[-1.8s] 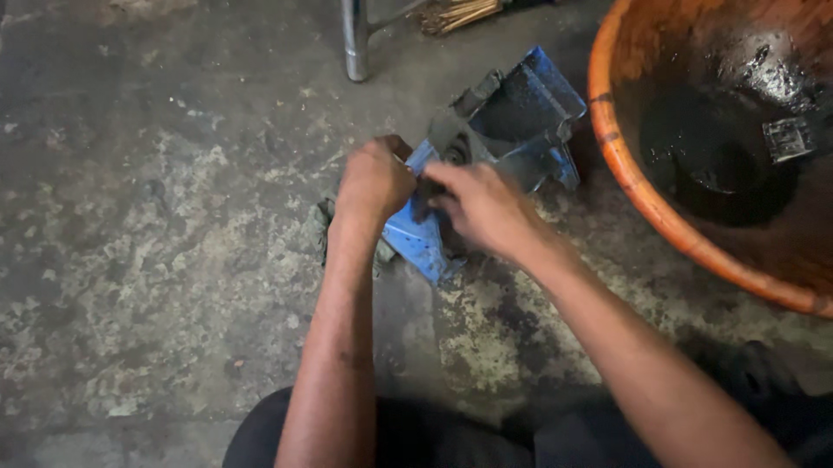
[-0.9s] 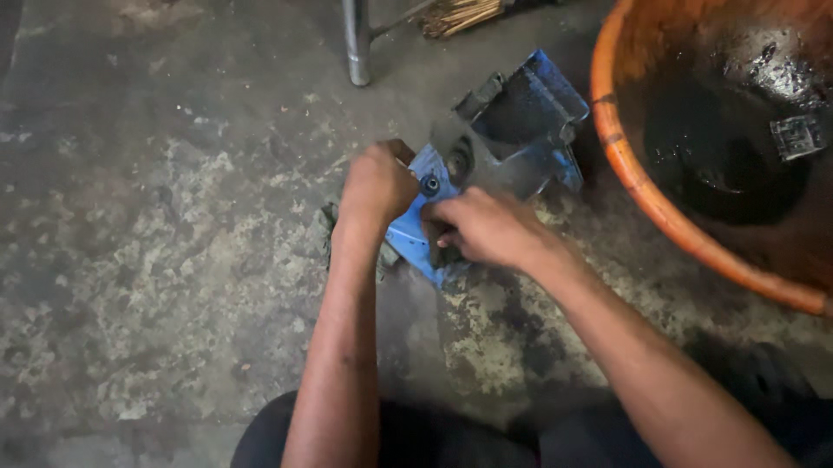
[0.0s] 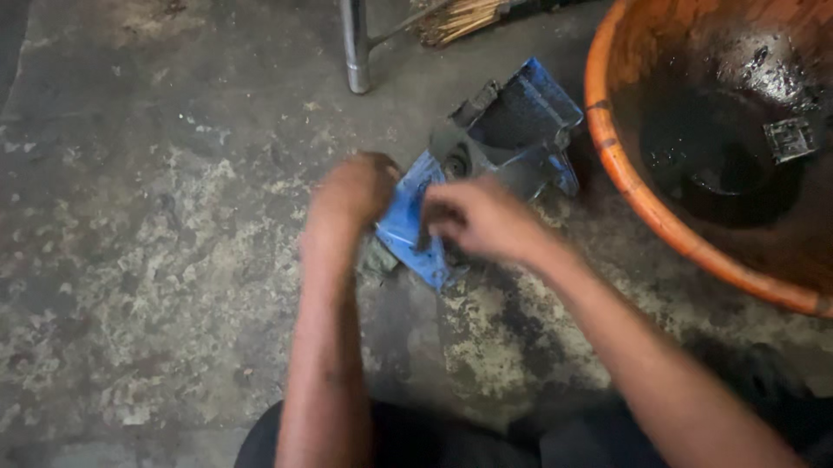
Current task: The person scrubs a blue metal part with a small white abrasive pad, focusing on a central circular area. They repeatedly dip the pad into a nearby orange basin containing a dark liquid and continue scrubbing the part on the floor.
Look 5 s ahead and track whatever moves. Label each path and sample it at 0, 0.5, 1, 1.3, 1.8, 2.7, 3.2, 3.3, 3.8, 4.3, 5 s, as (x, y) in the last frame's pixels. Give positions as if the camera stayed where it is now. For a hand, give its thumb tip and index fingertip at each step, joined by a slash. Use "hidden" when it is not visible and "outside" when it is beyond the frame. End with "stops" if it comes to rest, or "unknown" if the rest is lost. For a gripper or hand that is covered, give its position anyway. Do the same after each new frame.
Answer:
small white abrasive pad: (426, 224) (473, 155) (473, 152) (456, 158) (425, 169) (487, 136) (517, 184) (508, 187) (478, 195) (463, 199) (453, 207)
dark green rag: (372, 255) (358, 227) (442, 142) (440, 179) (307, 157) (312, 226) (331, 243) (336, 247) (362, 226) (356, 231) (366, 251)
left hand: (389, 178)/(389, 170) (329, 188)/(299, 182) (399, 72)/(371, 80) (420, 82)/(406, 117) (248, 115)/(280, 128) (289, 154)/(261, 168) (309, 186)/(302, 178) (324, 181)/(307, 176) (348, 152)/(360, 145) (358, 148)/(346, 162) (389, 186)/(365, 183)
right hand: (433, 231)/(426, 215) (483, 158)/(478, 152) (448, 167)/(450, 143) (436, 195)/(416, 165) (437, 197)/(432, 202) (480, 157)/(480, 157) (526, 189)/(524, 191) (515, 191)/(514, 191) (485, 195)/(487, 190) (479, 204)/(470, 189) (468, 198)/(461, 195)

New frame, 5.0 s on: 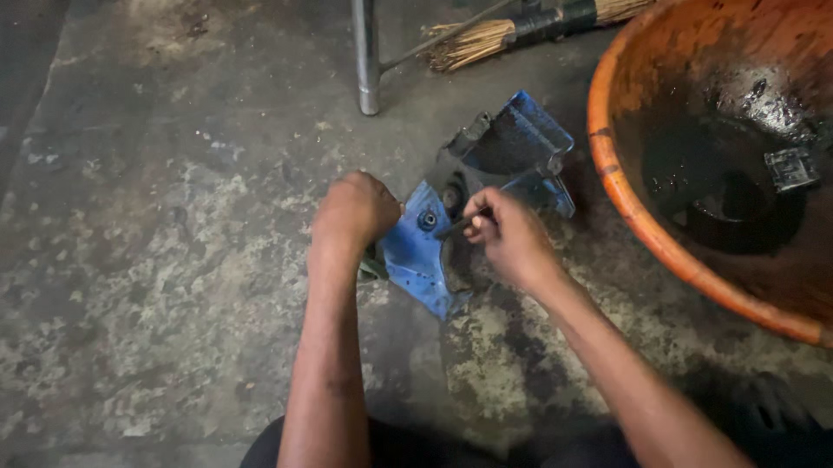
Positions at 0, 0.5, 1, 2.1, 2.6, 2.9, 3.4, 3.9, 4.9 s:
blue metal part: (471, 195) (471, 195) (473, 199) (472, 200) (472, 198) (474, 198) (471, 202) (469, 207) (475, 221)
small white abrasive pad: (458, 227) (436, 246) (481, 220) (477, 199) (452, 218) (462, 212) (470, 199) (446, 218) (510, 170)
dark green rag: (372, 265) (372, 265) (372, 265) (372, 265) (372, 265) (372, 265) (372, 265) (372, 265) (473, 177)
left hand: (396, 205)/(373, 202) (402, 206)/(377, 200) (402, 208)/(380, 204) (399, 210)/(380, 206) (401, 212)/(384, 206) (400, 211)/(383, 205) (401, 212)/(380, 207) (405, 198)/(387, 198) (511, 232)/(485, 128)
right hand: (472, 219)/(465, 216) (455, 242)/(450, 229) (483, 220)/(489, 204) (493, 195)/(484, 174) (473, 211)/(463, 185) (479, 204)/(473, 181) (485, 194)/(480, 171) (466, 215)/(459, 190) (514, 174)/(529, 156)

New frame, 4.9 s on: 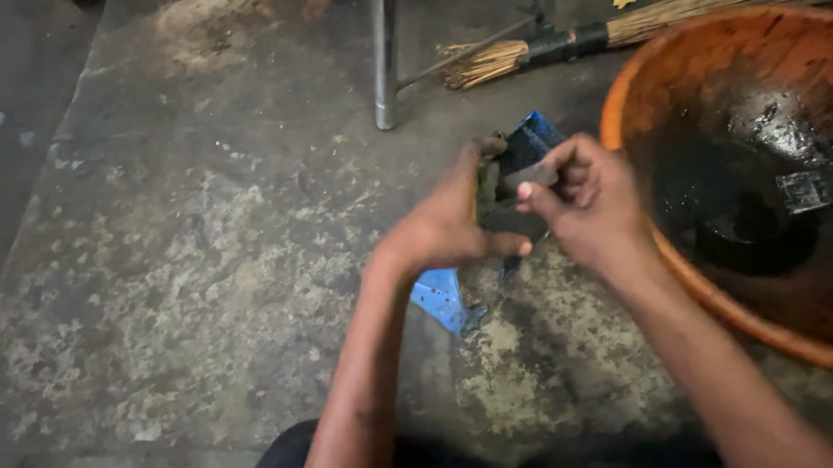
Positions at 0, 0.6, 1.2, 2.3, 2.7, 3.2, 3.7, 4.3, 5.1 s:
blue metal part: (492, 227) (492, 227) (492, 227) (485, 219) (491, 228) (501, 229) (503, 232) (505, 225) (509, 225)
small white abrasive pad: (523, 182) (505, 194) (547, 160) (500, 195) (477, 218) (483, 214) (507, 197) (463, 256) (464, 248)
dark green rag: (488, 189) (469, 187) (357, 229) (316, 246) stops
left hand: (525, 242)/(500, 141) (487, 220)/(471, 197) (338, 157)/(282, 151) (428, 217)/(425, 214) (430, 228)/(429, 218) (449, 239)/(444, 238) (447, 245)/(443, 252) (447, 251)/(449, 259) (450, 259)/(448, 260)
right hand: (527, 186)/(542, 169) (505, 196)/(518, 181) (556, 158)/(570, 147) (509, 199)/(516, 185) (490, 222)/(491, 215) (486, 218)/(489, 207) (510, 200)/(517, 193) (467, 281)/(475, 271) (470, 264)/(474, 250)

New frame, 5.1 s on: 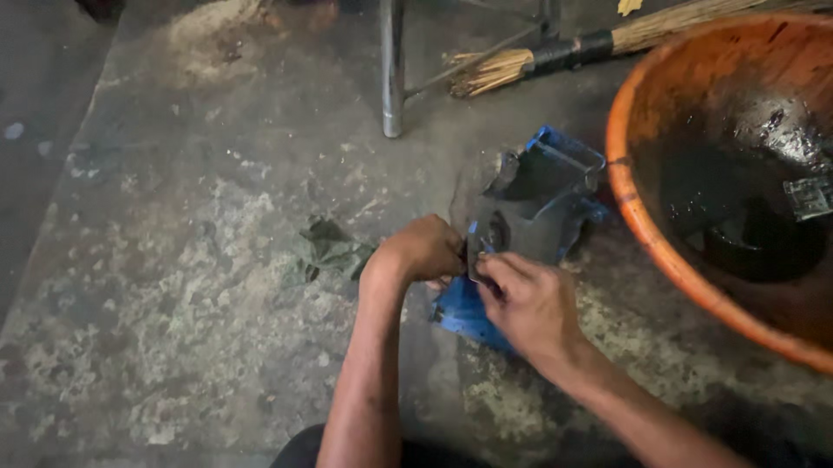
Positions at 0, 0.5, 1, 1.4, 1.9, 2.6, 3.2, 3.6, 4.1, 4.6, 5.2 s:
small white abrasive pad: (474, 257) (476, 261) (473, 266) (478, 250) (466, 261) (472, 247) (481, 237) (467, 267) (480, 247) (483, 240) (481, 247)
left hand: (458, 267)/(456, 269) (455, 271)/(453, 269) (449, 269)/(457, 272) (455, 271)/(450, 273) (444, 241)/(444, 241) (449, 263)/(442, 248) (448, 265)/(441, 249) (443, 261)/(443, 251) (452, 270)/(444, 249) stops
right hand: (479, 274)/(483, 260) (481, 279)/(483, 260) (477, 282)/(481, 265) (486, 262)/(488, 243) (471, 283)/(480, 272) (477, 273)/(482, 258) (486, 261)/(488, 247) (485, 287)/(487, 272) (487, 264)/(491, 248) (492, 262)/(492, 244) (494, 266)/(495, 247)

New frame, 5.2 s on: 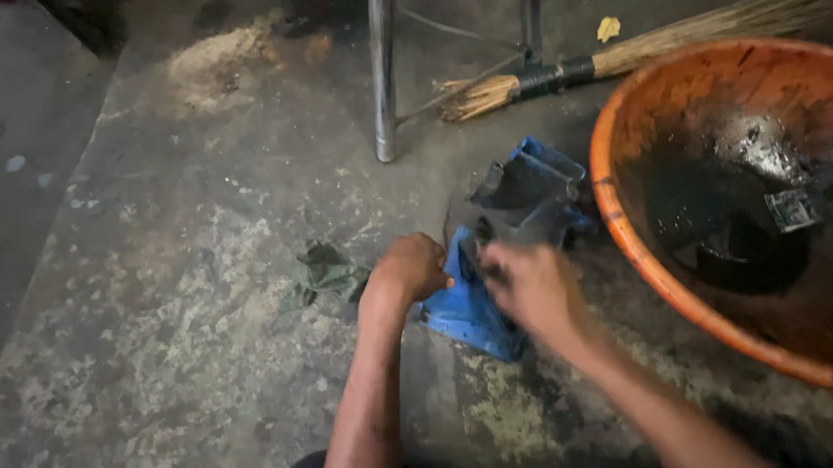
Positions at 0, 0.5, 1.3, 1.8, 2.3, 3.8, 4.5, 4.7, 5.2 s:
small white abrasive pad: (472, 260) (465, 257) (459, 266) (495, 220) (467, 243) (485, 228) (477, 221) stops
dark green rag: (327, 274) (327, 274) (327, 274) (306, 283) (380, 214) (343, 259) stops
left hand: (448, 286)/(437, 268) (445, 286)/(438, 269) (442, 281)/(417, 263) (367, 254)/(343, 233) (366, 208)/(355, 204) (449, 281)/(422, 256) (452, 291)/(433, 276) stops
right hand: (486, 279)/(486, 260) (481, 282)/(479, 270) (476, 280)/(480, 269) (506, 232)/(502, 231) (491, 262)/(486, 249) (488, 239)/(498, 233) (475, 233)/(479, 233) (474, 232)/(475, 226) (476, 231)/(478, 221)

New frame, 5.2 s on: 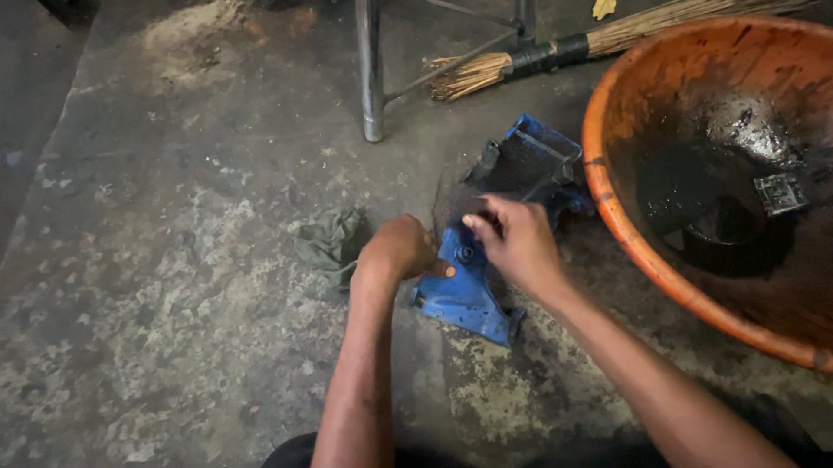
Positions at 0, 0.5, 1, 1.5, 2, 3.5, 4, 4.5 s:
right hand: (467, 216)/(470, 206) (462, 222)/(466, 218) (465, 227)/(471, 228) (466, 228)/(470, 223) (472, 218)/(472, 212) (465, 225)/(470, 222) (473, 217)/(472, 210) (463, 229)/(472, 226)

